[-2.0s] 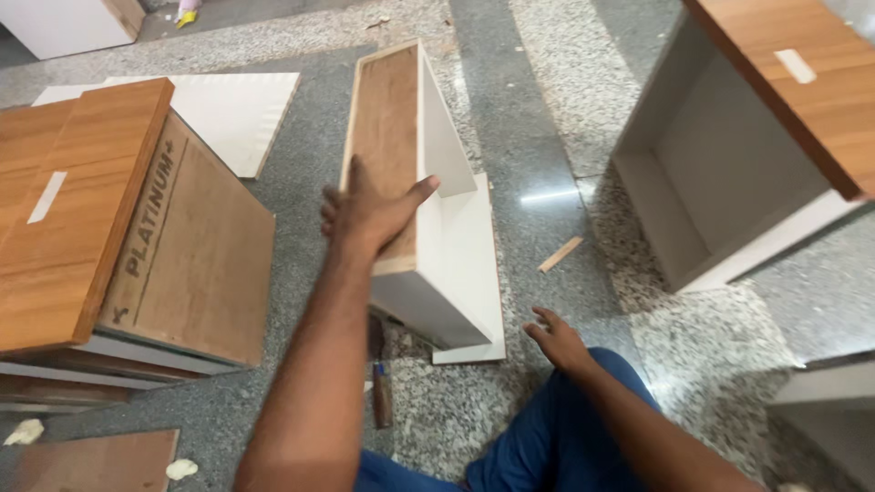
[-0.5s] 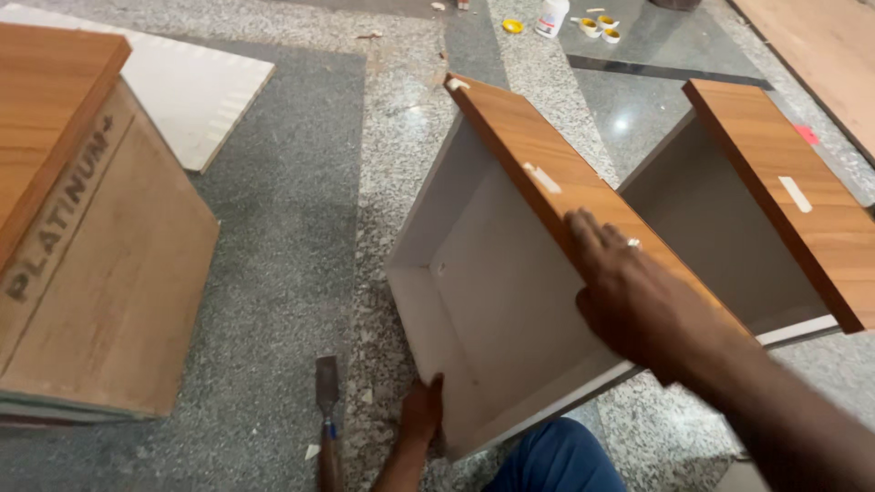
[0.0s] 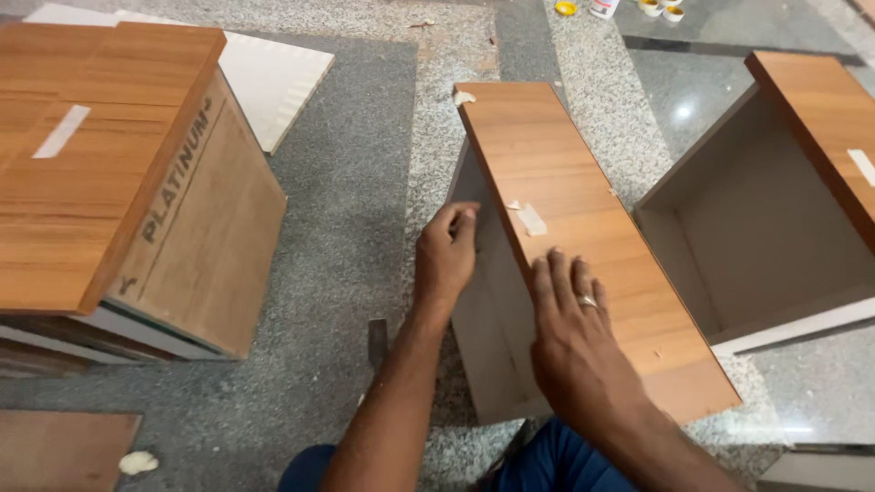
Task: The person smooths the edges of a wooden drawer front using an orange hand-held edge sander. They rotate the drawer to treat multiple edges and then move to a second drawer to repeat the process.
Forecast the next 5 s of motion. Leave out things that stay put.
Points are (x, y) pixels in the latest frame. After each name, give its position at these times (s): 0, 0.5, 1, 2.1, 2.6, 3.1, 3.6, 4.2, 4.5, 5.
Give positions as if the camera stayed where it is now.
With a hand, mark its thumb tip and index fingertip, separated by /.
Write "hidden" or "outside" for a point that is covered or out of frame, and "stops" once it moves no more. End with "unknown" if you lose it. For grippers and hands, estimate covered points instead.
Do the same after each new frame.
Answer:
white drawer with wood-grain front and short torn tape piece: (561, 260) (538, 276) (554, 257) (642, 250) (573, 245) (418, 236) (487, 358) (480, 308) (537, 301) (527, 266)
left hand: (468, 211)/(471, 206) (497, 238)/(476, 201) (483, 330)/(476, 295) (410, 231)/(426, 231) (474, 372)/(483, 343) (313, 359)/(329, 342) (450, 354)/(457, 335) outside (517, 435)/(468, 367) (535, 350)/(521, 313)
right hand: (558, 335)/(541, 257) (569, 357)/(581, 288) (625, 272)/(619, 261) (758, 290)/(761, 326) unknown

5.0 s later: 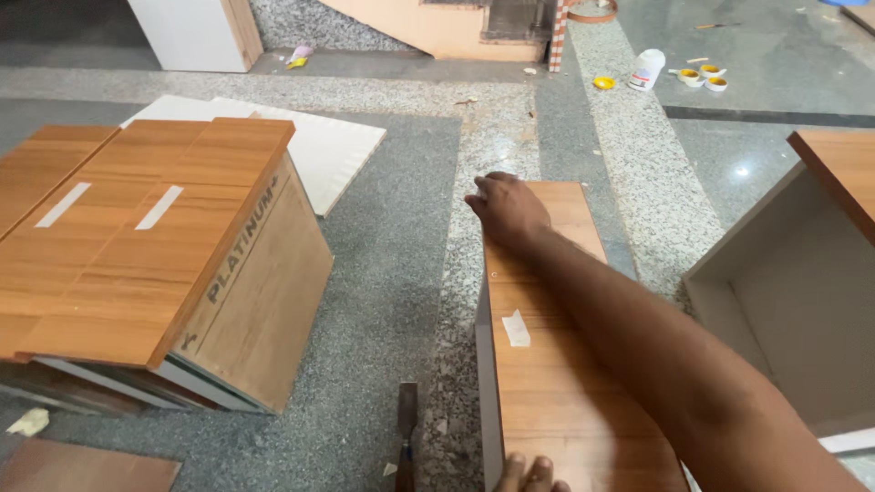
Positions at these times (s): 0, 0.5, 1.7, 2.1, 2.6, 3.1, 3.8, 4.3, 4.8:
left hand: (579, 438)/(564, 396) (486, 427)/(461, 379) (459, 412)/(459, 370) outside/(539, 452) (557, 475)/(546, 463) (552, 475)/(532, 444) (528, 477)/(536, 434) (536, 462)/(507, 392) (495, 448)/(482, 389)
right hand: (469, 200)/(481, 188) (486, 199)/(497, 206) outside/(524, 470) (598, 443)/(609, 371) (580, 302)/(588, 301) (595, 299)/(594, 293) (571, 338)/(596, 291) outside outside

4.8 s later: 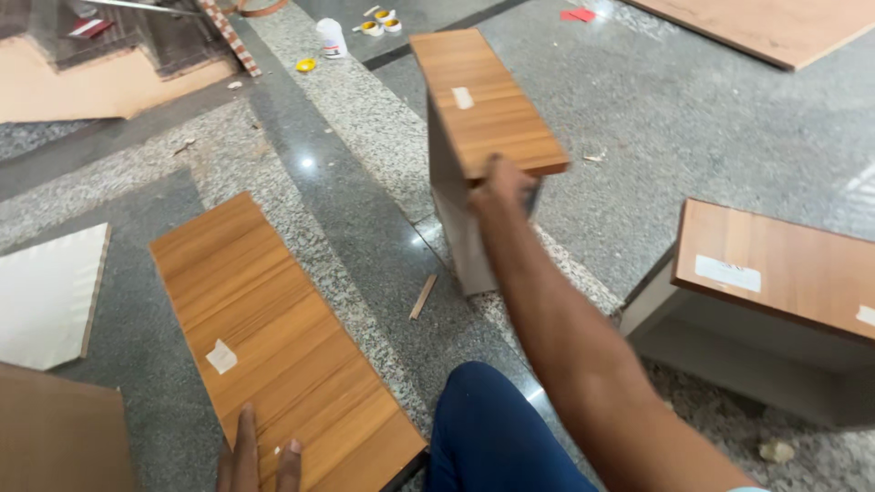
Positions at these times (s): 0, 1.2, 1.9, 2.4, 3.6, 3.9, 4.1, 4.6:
white drawer with wood-grain front and short torn tape piece: (280, 348) (280, 348) (280, 348) (280, 348) (300, 346) (283, 351) (280, 355) (268, 357)
white drawer with wood-grain front and metal slide rail: (481, 150) (457, 155) (468, 154) (445, 185) stops
left hand: (292, 446)/(248, 412) (331, 467)/(258, 433) (321, 473)/(263, 449) (323, 470)/(265, 446) (355, 489)/(341, 468) (378, 479)/(367, 466) (386, 476)/(376, 472) (379, 475)/(378, 470)
right hand: (500, 157)/(522, 172) (492, 158)/(490, 160) (504, 169)/(510, 162) (507, 198)/(499, 200) (433, 423)/(433, 413) (430, 387)/(417, 351) (395, 422)/(398, 362) (389, 419)/(387, 359)

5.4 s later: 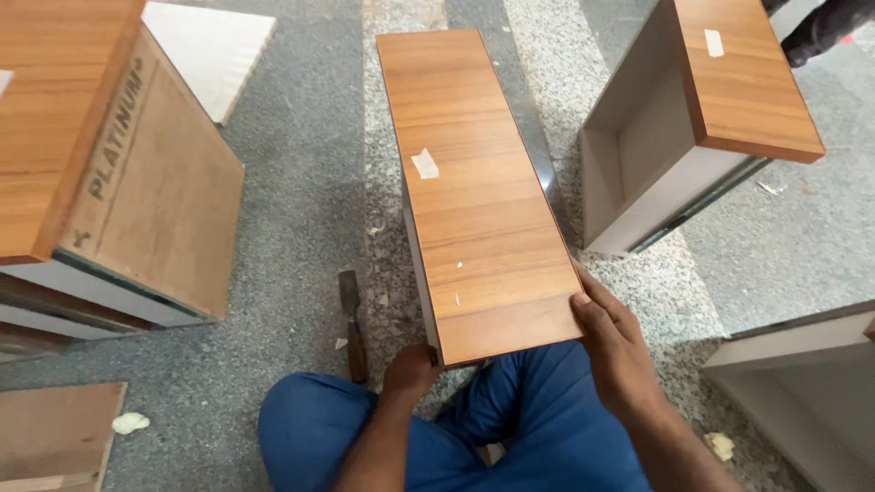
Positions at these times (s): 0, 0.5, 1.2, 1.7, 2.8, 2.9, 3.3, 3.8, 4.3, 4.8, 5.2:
orange hand-held edge trimmer: hidden hidden (741, 103) (718, 143) (561, 277) (560, 280) (550, 287) (543, 279) (574, 102) (492, 37) (489, 38)
left hand: (436, 363)/(434, 362) (390, 345)/(396, 334) (437, 342)/(438, 315) (452, 346)/(451, 319) (515, 326)/(507, 327) (517, 328)/(507, 331) (515, 332)/(506, 336) (509, 334)/(504, 337) (498, 206)/(475, 197) (487, 164)/(441, 127) (488, 164)/(443, 127)
right hand: (577, 297)/(565, 261) (624, 265)/(592, 250) (691, 150)/(748, 88) (741, 163)/(721, 147) (561, 286)/(542, 271) (552, 290)/(540, 273) (548, 286)/(532, 281) (542, 283)/(524, 273) (570, 92)/(557, 105) (492, 16)/(490, 34) (482, 14)/(488, 38)

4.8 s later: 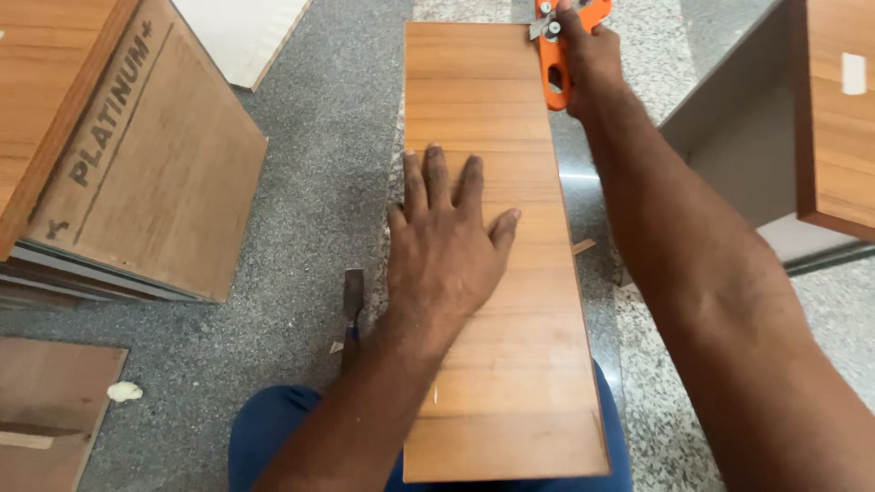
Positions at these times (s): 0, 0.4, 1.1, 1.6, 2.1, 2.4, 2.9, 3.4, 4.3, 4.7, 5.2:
white drawer with wood-grain front and short torn tape piece: (489, 232) (491, 239) (490, 236) (491, 232) (491, 227) (491, 219) (489, 203) (490, 207) stops
orange hand-held edge trimmer: (561, 30) (557, 30) (557, 24) (560, 28) (567, 52) (574, 73) (587, 121) (598, 167) (621, 260) (628, 305) (634, 347)
left hand: (516, 214)/(469, 154) (517, 214)/(471, 153) (520, 214)/(482, 151) (520, 212)/(482, 151) (519, 210)/(482, 150) (519, 204)/(481, 146) (519, 201)/(481, 142) (520, 199)/(480, 140) (522, 197)/(482, 137) stops
right hand: (564, 3)/(558, 24) outside/(555, 28) outside/(552, 28) (557, 6)/(556, 35) (563, 31)/(561, 61) (567, 54)/(566, 83) (580, 100)/(572, 129) (593, 147)/(582, 167) (618, 241)/(600, 249) (625, 287)/(604, 294) (634, 337)/(615, 335)

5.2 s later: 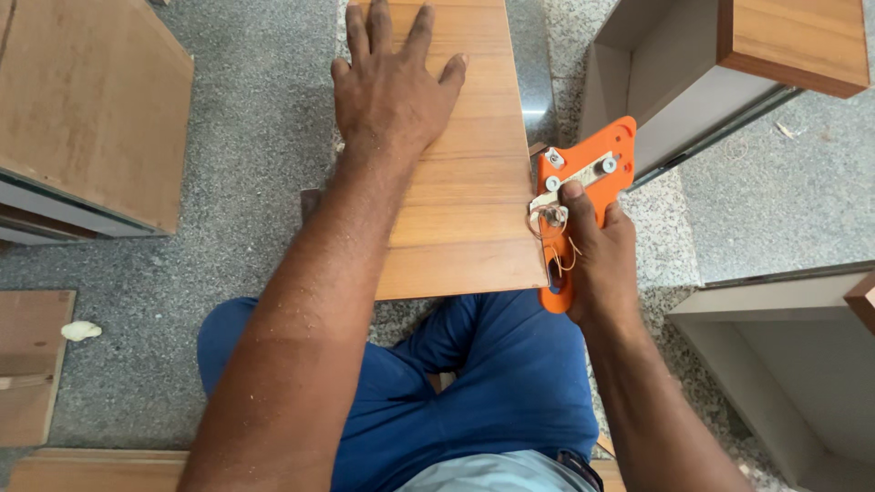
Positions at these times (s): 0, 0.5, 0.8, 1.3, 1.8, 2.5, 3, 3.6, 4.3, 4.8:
white drawer with wood-grain front and short torn tape piece: (440, 89) (443, 99) (447, 102) (446, 103) (445, 105) (453, 101) (455, 94) (458, 89) (439, 104) (425, 114)
orange hand-held edge trimmer: (576, 195) (582, 226) (580, 228) (576, 223) (583, 254) (591, 275) (590, 298) (592, 289) (610, 258) (643, 160)
left hand: (463, 64)/(421, 3) (462, 62)/(423, 4) (465, 61)/(425, 10) (461, 56)/(421, 15) (459, 52)/(412, 18) (465, 55)/(424, 14) (467, 44)/(420, 8) (469, 44)/outside (387, 33)/(338, 27) (334, 59)/(357, 84)
right hand: (574, 184)/(560, 194) (578, 211)/(562, 221) (578, 209)/(561, 222) (574, 207)/(556, 220) (581, 237)/(568, 251) (594, 260)/(573, 267) (583, 294)/(564, 278) (604, 289)/(595, 268) (642, 254)/(605, 207) (674, 149)/(633, 121)

